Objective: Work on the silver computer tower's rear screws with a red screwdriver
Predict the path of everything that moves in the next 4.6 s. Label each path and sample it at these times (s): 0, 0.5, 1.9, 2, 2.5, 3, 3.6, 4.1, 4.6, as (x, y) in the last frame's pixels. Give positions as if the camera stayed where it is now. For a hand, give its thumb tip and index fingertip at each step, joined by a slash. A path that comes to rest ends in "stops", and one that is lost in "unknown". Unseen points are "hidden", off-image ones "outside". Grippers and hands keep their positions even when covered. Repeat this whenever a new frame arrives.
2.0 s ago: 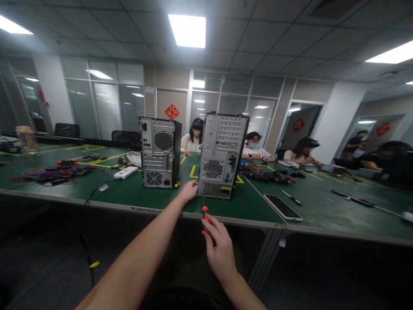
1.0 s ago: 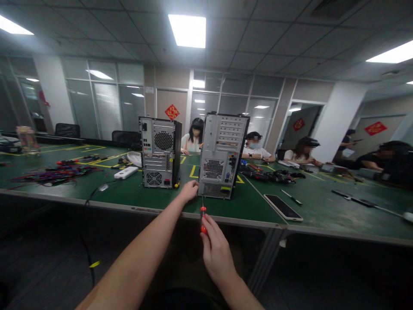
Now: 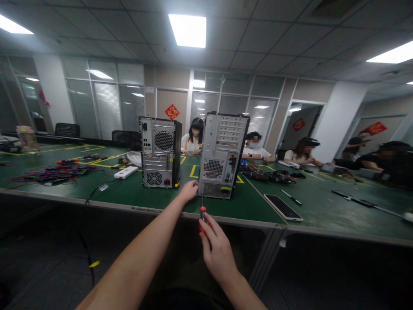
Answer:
right hand: (204, 234)/(197, 219) (204, 233)/(199, 220) (209, 235)/(196, 223) (205, 233)/(199, 222) (210, 235)/(197, 223) (207, 229)/(203, 221) (210, 219)/(205, 215) (205, 213)/(208, 212) (211, 210)/(209, 222)

